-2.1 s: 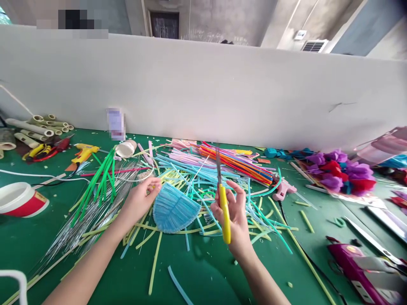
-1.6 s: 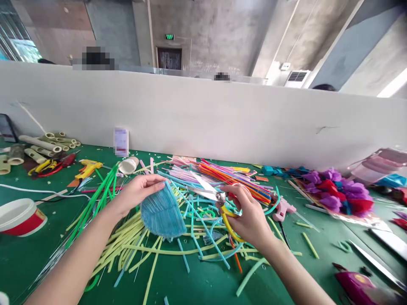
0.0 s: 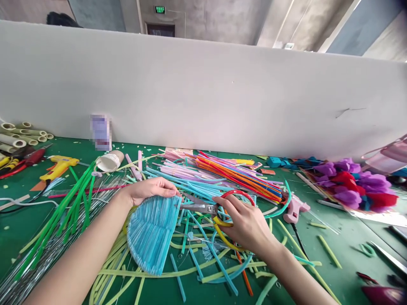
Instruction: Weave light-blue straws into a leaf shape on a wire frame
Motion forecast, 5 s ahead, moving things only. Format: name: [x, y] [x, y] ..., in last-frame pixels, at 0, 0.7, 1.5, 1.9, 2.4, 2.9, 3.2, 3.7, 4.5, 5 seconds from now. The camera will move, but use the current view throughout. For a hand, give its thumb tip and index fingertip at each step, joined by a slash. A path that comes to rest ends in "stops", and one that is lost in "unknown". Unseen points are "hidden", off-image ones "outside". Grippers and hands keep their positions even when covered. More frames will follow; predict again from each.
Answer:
scissors with red and yellow handles: [218, 209] [217, 205] [217, 200] [218, 207] [235, 201] [232, 212] stops
light-blue woven leaf on wire frame: [153, 232] [157, 234] [155, 233] [149, 239] [154, 241] [154, 242] [154, 238] [154, 239] [164, 235] [176, 234]
left hand: [177, 195]/[181, 199] [178, 195]/[183, 199] [177, 192]/[182, 198] [176, 198]/[181, 203] [178, 209]/[182, 209] [181, 215]/[184, 207] [182, 211]/[184, 205] [180, 212]/[183, 207] [186, 206]/[181, 212] [176, 187]/[179, 190]
right hand: [223, 216]/[215, 199] [223, 208]/[212, 195] [219, 196]/[228, 196] [220, 200]/[228, 203] [231, 201]/[247, 204] [184, 214]/[188, 223] [185, 214]/[188, 224] [184, 213]/[188, 222] [198, 212]/[196, 225] [208, 230]/[203, 239]

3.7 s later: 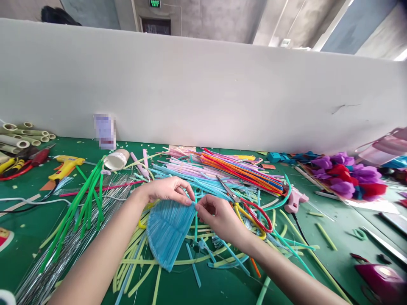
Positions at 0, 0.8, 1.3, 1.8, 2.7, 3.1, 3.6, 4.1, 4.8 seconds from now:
light-blue woven leaf on wire frame: [170, 230] [178, 226] [189, 225] [195, 212] [191, 217] [193, 217] [200, 227] [245, 205] [250, 202]
left hand: [192, 205]/[193, 201] [197, 199]/[192, 206] [185, 182]/[188, 185] [176, 199]/[177, 187] [178, 203]/[179, 190] [181, 204]/[182, 192] [174, 200]/[189, 194] [179, 212]/[183, 203] [178, 228]/[204, 212]
right hand: [195, 206]/[199, 214] [209, 204]/[207, 217] [220, 220]/[215, 229] [226, 217]/[222, 225] [222, 226]/[223, 238] [222, 223]/[221, 234] [224, 223]/[217, 230] [257, 200]/[255, 202] [260, 199]/[257, 202]

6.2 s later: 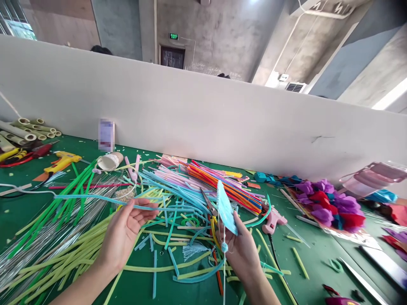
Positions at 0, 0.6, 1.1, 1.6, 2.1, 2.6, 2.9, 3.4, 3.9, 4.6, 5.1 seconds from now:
light-blue woven leaf on wire frame: [199, 217] [189, 218] [190, 214] [177, 209] [176, 210] [180, 211] [181, 213] stops
long light-blue straw: [121, 202] [164, 222] [167, 232] [166, 235] [169, 233] [189, 226] [203, 225] [212, 227] [216, 226] stops
left hand: [136, 200]/[148, 202] [160, 216]/[168, 220] [168, 225]/[173, 223] [167, 227]/[165, 220] [169, 227]/[168, 225] [163, 225]/[162, 219] [156, 216]/[155, 201] [165, 234]/[168, 235] [163, 232]/[163, 233] [161, 234]/[162, 237] [163, 229]/[163, 233]

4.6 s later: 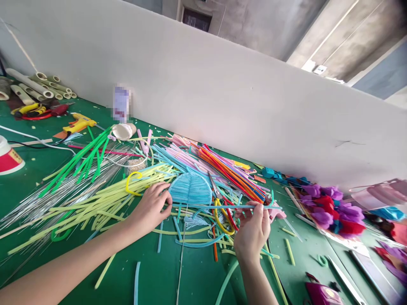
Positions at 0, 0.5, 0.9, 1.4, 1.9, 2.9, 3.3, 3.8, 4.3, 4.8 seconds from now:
light-blue woven leaf on wire frame: [190, 191] [190, 190] [191, 190] [189, 190] [190, 191] [189, 191] [186, 197] [184, 203] stops
long light-blue straw: [221, 207] [221, 207] [219, 210] [209, 212] [200, 211] [190, 213] [183, 218] [185, 217] [186, 212] [186, 214]
left hand: [168, 204]/[169, 207] [171, 200]/[170, 204] [171, 200]/[171, 205] [168, 193]/[170, 199] [174, 191]/[174, 190] [171, 195]/[172, 198] [169, 195]/[170, 196] [172, 204]/[177, 203] [176, 213]/[179, 217] [179, 214]/[183, 216]
right hand: [260, 204]/[251, 206] [263, 204]/[254, 206] [259, 204]/[251, 206] [251, 202]/[241, 203] [233, 202]/[222, 202] [202, 213]/[200, 209] [194, 224]/[189, 220] [189, 222]/[186, 224] [185, 217]/[184, 226] [185, 219]/[184, 227]

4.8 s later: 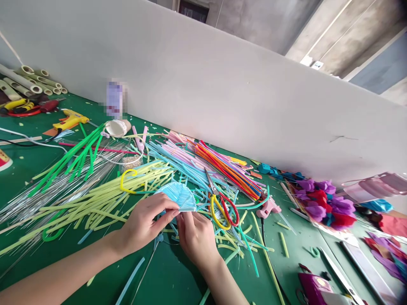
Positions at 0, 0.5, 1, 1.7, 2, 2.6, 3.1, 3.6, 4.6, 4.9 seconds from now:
left hand: [174, 211]/[178, 213] [175, 210]/[179, 207] [174, 200]/[172, 211] [173, 207]/[177, 208] [173, 203]/[174, 204] [167, 209]/[158, 213] [173, 213]/[169, 214] [180, 220]/[174, 219] [178, 210]/[179, 210] [173, 203]/[174, 203]
right hand: [180, 216]/[179, 224] [181, 215]/[180, 225] [179, 216]/[179, 225] [183, 216]/[180, 221] [183, 213]/[180, 214] [182, 214]/[179, 213] [182, 214]/[175, 216] [184, 210]/[187, 209] [182, 210]/[182, 216] [195, 204]/[194, 211]

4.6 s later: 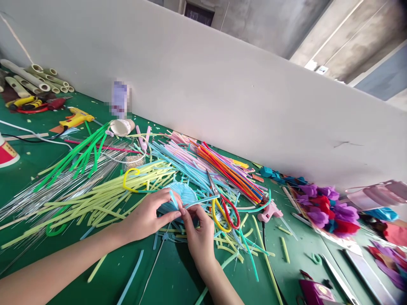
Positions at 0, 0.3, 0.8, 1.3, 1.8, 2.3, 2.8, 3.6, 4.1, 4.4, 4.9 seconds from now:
light-blue woven leaf on wire frame: [179, 198] [180, 198] [187, 196] [196, 191] [196, 190] [194, 193] [172, 161] [166, 107] [167, 123] [176, 142] [185, 149]
long light-blue straw: [184, 208] [189, 207] [193, 206] [198, 208] [198, 206] [194, 212] [201, 169] [188, 128] [199, 150] [205, 176] [192, 170]
left hand: [179, 210]/[181, 210] [175, 203]/[176, 203] [174, 212]/[176, 214] [177, 219]/[175, 225] [177, 213]/[175, 221] [152, 168]/[176, 174] [174, 165]/[173, 156] [171, 115]/[169, 107] [174, 124]/[173, 115] [184, 141]/[182, 130] [188, 150]/[187, 140]
right hand: [183, 210]/[183, 216] [196, 205]/[195, 212] [211, 200]/[209, 208] [224, 200]/[221, 201] [224, 197]/[222, 202] [224, 196]/[225, 200] [243, 151]/[226, 154] [215, 128]/[197, 144] [239, 130]/[218, 142] [223, 138]/[212, 148] [248, 144]/[244, 144]

